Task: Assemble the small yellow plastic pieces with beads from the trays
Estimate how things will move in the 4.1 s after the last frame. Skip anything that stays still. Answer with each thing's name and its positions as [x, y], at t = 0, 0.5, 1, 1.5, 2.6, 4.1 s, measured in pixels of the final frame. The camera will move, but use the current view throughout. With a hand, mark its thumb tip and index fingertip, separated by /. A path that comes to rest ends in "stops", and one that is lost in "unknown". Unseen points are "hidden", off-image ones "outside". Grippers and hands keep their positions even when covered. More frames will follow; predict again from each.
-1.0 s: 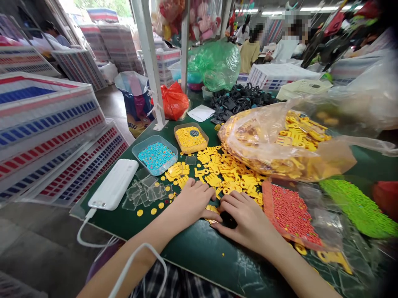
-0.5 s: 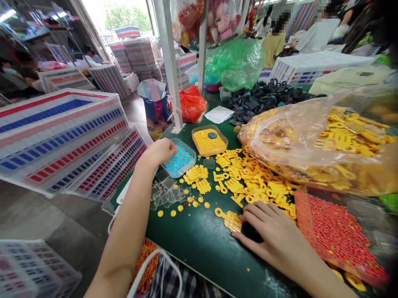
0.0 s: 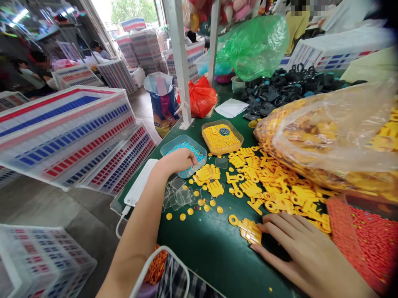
left hand: [186, 164]/[195, 167] [197, 160]/[190, 171] [192, 154]/[185, 169] [196, 162]/[185, 175] [198, 169]/[201, 162] [260, 222]/[256, 221]
right hand: [259, 240]/[257, 232] [258, 240]/[257, 233] [258, 241]/[259, 233] [261, 239]/[258, 231] [259, 238]/[261, 234] [252, 236]/[260, 225]

